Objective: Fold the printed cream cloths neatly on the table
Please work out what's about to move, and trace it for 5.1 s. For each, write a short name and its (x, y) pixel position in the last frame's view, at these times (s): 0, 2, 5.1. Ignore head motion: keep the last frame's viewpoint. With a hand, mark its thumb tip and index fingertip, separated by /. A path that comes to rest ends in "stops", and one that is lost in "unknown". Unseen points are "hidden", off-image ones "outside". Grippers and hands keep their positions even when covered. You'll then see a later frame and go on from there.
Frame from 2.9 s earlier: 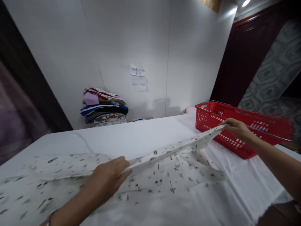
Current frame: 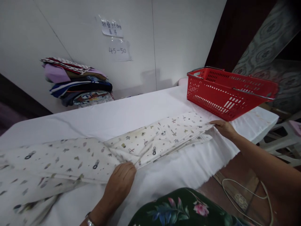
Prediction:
printed cream cloth: (111, 156) (110, 156) (154, 118)
left hand: (133, 172)/(137, 171) (138, 171)/(141, 171) (158, 145)/(159, 142)

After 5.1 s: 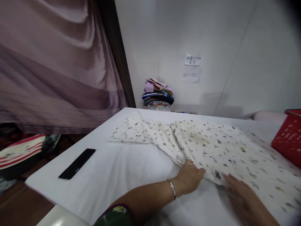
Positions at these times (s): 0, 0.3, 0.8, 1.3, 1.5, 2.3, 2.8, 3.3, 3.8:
printed cream cloth: (207, 144) (200, 143) (194, 145) (195, 145) (194, 145) (193, 145) (192, 145) (191, 147) (188, 152)
left hand: (200, 177)/(202, 174) (199, 172)/(198, 167) (159, 148)/(159, 149) (163, 142)/(161, 143) (160, 141)/(157, 143) (152, 139)/(152, 140) (153, 138)/(152, 139) (145, 142)/(142, 142) (134, 162)/(134, 156)

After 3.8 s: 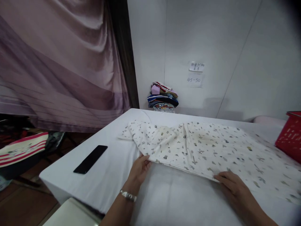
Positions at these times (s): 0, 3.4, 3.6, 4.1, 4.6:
printed cream cloth: (201, 147) (185, 146) (183, 146) (194, 148) (195, 147)
left hand: (150, 156)/(149, 151) (96, 142)/(93, 138) (102, 141)/(100, 134) (153, 159)/(149, 143) (151, 150)/(151, 149)
right hand: (219, 183)/(213, 179) (156, 178)/(151, 180) (153, 177)/(150, 179) (156, 150)/(153, 148) (155, 153)/(155, 151)

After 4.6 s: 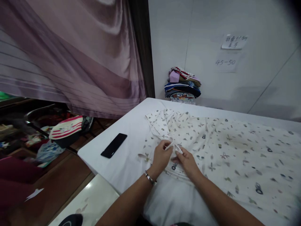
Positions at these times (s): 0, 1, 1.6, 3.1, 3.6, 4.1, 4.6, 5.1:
printed cream cloth: (228, 152) (231, 150) (229, 150) (201, 142) (186, 131) (181, 121) (159, 136) (169, 129)
left hand: (170, 147)/(170, 145) (174, 152)/(177, 152) (175, 155)/(177, 151) (130, 131)/(130, 131) (165, 159)/(165, 155) unknown
right hand: (175, 151)/(174, 147) (179, 151)/(177, 154) (179, 152)/(175, 154) (172, 167)/(169, 169) (151, 117)/(150, 118) (143, 109)/(144, 109) (136, 112)/(137, 109) (138, 139)/(137, 135)

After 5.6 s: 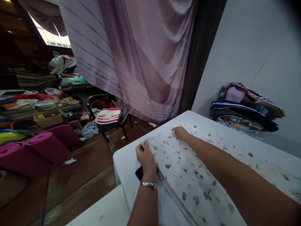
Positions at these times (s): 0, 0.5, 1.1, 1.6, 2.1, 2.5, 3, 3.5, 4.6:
printed cream cloth: (207, 188) (200, 185) (207, 186) (204, 182) (203, 177) (204, 177) (207, 182) (203, 179) (193, 168)
right hand: (174, 132)/(172, 131) (173, 126)/(172, 127) (169, 136)/(166, 131) (178, 129)/(177, 127) (175, 131)/(176, 127) (179, 130)/(178, 127) (175, 136)/(176, 132) (177, 126)/(178, 124) unknown

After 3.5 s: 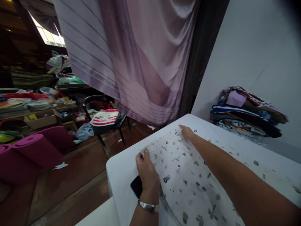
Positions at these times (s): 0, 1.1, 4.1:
printed cream cloth: (207, 191) (197, 180) outside

